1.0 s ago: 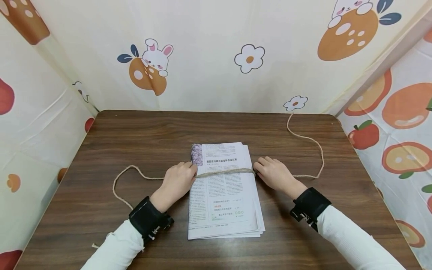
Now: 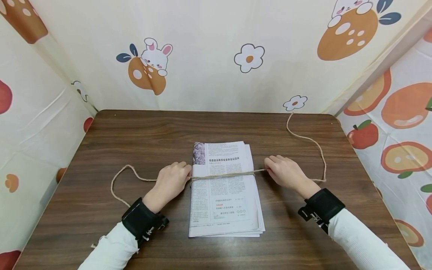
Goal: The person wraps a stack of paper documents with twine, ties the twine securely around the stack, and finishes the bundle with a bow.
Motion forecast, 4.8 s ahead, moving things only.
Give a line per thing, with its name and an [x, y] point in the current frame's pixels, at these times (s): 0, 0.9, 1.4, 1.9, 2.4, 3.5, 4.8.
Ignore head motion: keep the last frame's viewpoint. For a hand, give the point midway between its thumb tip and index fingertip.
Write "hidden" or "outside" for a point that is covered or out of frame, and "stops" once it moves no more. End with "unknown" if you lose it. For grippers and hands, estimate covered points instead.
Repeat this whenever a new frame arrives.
stack of printed papers: [225, 190] [225, 188] [225, 188] [225, 188] [225, 187] [220, 172] [222, 171]
length of twine: [225, 175] [226, 176] [227, 180] [228, 187] [228, 183] [227, 171] [223, 171]
left hand: [187, 178] [189, 181] [197, 198] [202, 211] [196, 203] [194, 163] [185, 170]
right hand: [271, 169] [270, 163] [255, 155] [246, 155] [254, 158] [266, 181] [259, 169]

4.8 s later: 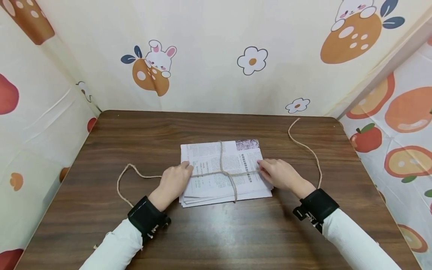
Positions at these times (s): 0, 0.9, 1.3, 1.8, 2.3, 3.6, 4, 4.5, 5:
left hand: [188, 171] [187, 171] [186, 170] [185, 170] [185, 164] [188, 156] [188, 154] [185, 155] [184, 162]
right hand: [261, 171] [267, 174] [269, 173] [270, 172] [269, 167] [269, 159] stops

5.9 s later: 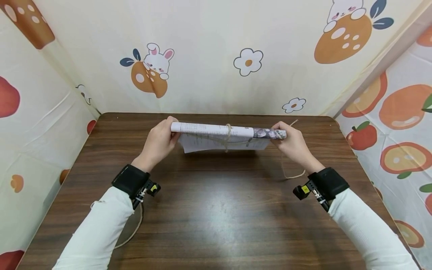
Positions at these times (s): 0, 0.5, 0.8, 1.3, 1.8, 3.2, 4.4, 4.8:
stack of printed papers: [226, 137] [226, 155] [227, 169] [226, 178] stops
length of twine: [228, 135] [227, 154] [227, 169] [226, 179] stops
left hand: [177, 129] [179, 144] [181, 164] [183, 181] [176, 185] [172, 182] [147, 162] [140, 162]
right hand: [273, 137] [271, 160] [276, 173] [270, 184] [274, 188] [281, 177] [277, 175] [272, 173]

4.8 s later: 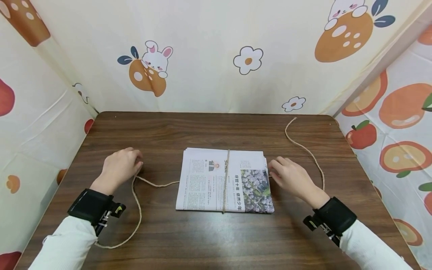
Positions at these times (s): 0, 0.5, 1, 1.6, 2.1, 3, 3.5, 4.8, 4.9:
length of twine: [226, 181] [225, 180] [226, 181] [225, 181] [225, 181] [226, 172] [226, 177] [227, 167] [227, 164]
left hand: [138, 162] [141, 159] [153, 148] [184, 146] [213, 154] [219, 159] [219, 159] [222, 174] [220, 175]
right hand: [272, 172] [264, 173] [255, 168] [233, 161] [223, 159] [231, 160] [251, 152] [291, 152] [293, 152]

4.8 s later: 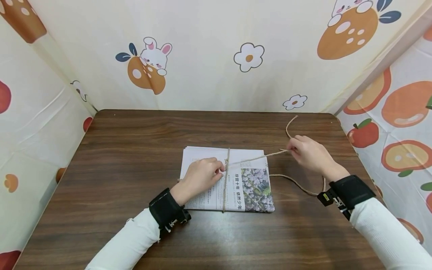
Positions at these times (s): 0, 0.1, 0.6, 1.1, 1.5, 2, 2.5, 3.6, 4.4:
left hand: [222, 173] [220, 174] [203, 177] [193, 183] [194, 185] [195, 185] [197, 184] [200, 184] [202, 181]
right hand: [292, 151] [294, 151] [295, 157] [293, 161] [291, 159] [290, 158] [304, 146] [302, 143] [312, 138]

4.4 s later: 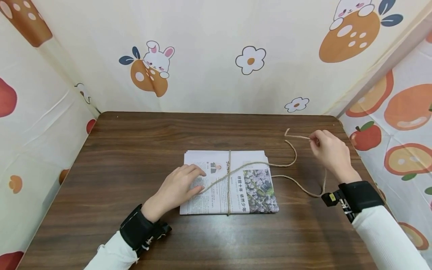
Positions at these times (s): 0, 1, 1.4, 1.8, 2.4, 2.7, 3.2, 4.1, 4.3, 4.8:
left hand: [204, 183] [225, 163] [224, 163] [220, 162] [217, 160] [216, 159] [216, 161] [222, 171] stops
right hand: [314, 141] [262, 153] [256, 156] [254, 157] [247, 164] [246, 167] [238, 183] [236, 179] stops

